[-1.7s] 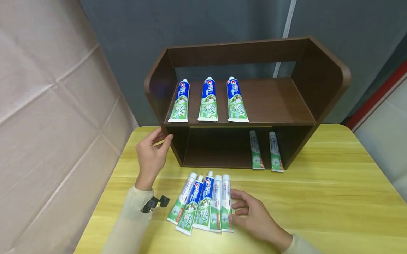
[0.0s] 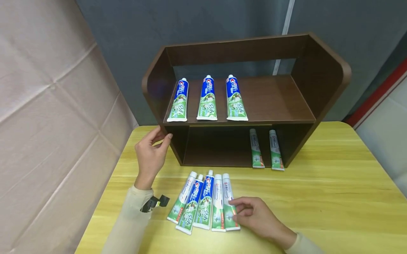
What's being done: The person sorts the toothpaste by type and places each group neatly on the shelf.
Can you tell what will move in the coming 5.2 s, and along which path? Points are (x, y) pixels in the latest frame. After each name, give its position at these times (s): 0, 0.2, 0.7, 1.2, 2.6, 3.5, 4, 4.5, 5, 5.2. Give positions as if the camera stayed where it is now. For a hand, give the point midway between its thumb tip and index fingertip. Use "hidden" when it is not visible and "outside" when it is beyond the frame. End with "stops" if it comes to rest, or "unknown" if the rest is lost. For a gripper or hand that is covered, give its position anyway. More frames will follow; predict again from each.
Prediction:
slim white and green toothpaste tube: (230, 203) (230, 203) (234, 193) (238, 181) (237, 166) (236, 159) (235, 155) (234, 152) stops
right hand: (231, 213) (233, 214) (237, 205) (240, 192) (239, 180) (237, 171) (238, 167) stops

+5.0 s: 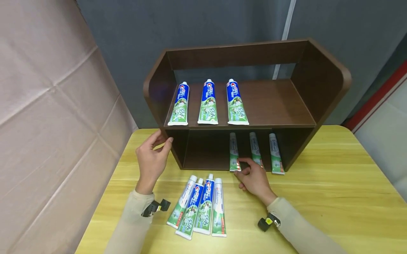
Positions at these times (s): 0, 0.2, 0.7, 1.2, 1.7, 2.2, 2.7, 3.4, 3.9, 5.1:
slim white and green toothpaste tube: (219, 208) (219, 208) (219, 208) (219, 208) (219, 208) (219, 208) (219, 208) (220, 210) (221, 210) (229, 210)
right hand: (236, 168) (236, 168) (236, 168) (234, 175) (228, 182) (220, 192) (218, 192) (217, 196) (217, 195) (225, 194)

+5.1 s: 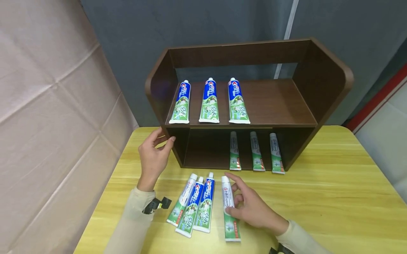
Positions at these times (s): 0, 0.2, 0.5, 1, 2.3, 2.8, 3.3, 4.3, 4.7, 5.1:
slim white and green toothpaste tube: (229, 209) (228, 208) (227, 205) (225, 196) (219, 183) (218, 179) (218, 176) (217, 169) (216, 164) (216, 159)
right hand: (226, 193) (225, 192) (224, 190) (223, 185) (218, 178) (217, 179) (218, 184) (216, 183) (216, 178) (216, 173)

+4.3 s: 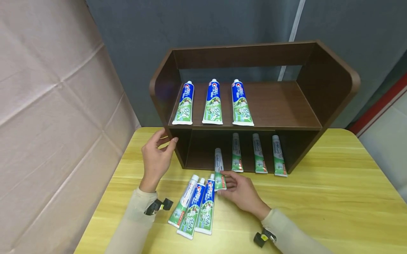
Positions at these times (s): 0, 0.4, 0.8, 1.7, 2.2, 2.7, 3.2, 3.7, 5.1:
slim white and green toothpaste tube: (219, 170) (219, 166) (219, 161) (218, 156) stops
right hand: (218, 184) (218, 180) (218, 174) (219, 170) (219, 167) (220, 169) (219, 176) (216, 183) (208, 193)

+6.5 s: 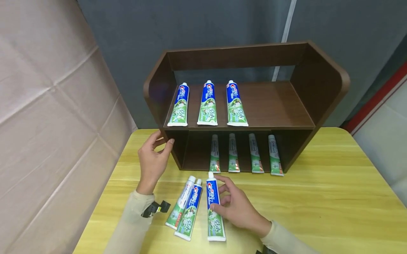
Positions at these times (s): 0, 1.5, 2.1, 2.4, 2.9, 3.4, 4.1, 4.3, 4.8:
blue and green Crest toothpaste tube: (214, 207) (249, 192) (262, 180) (267, 172) (271, 152) (273, 132) (270, 112) (269, 107) (264, 99)
right hand: (211, 192) (250, 175) (266, 160) (273, 152) (276, 133) (278, 115) (275, 94) (272, 90) (267, 80)

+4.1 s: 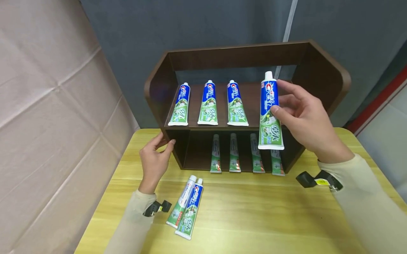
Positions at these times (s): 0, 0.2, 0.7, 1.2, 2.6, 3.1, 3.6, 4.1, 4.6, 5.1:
blue and green Crest toothpaste tube: (270, 111) (269, 107) (265, 99) (263, 102) stops
right hand: (275, 94) (273, 89) (268, 80) (264, 86) (270, 95) (268, 106) (259, 120) (246, 141) (230, 160) (215, 174)

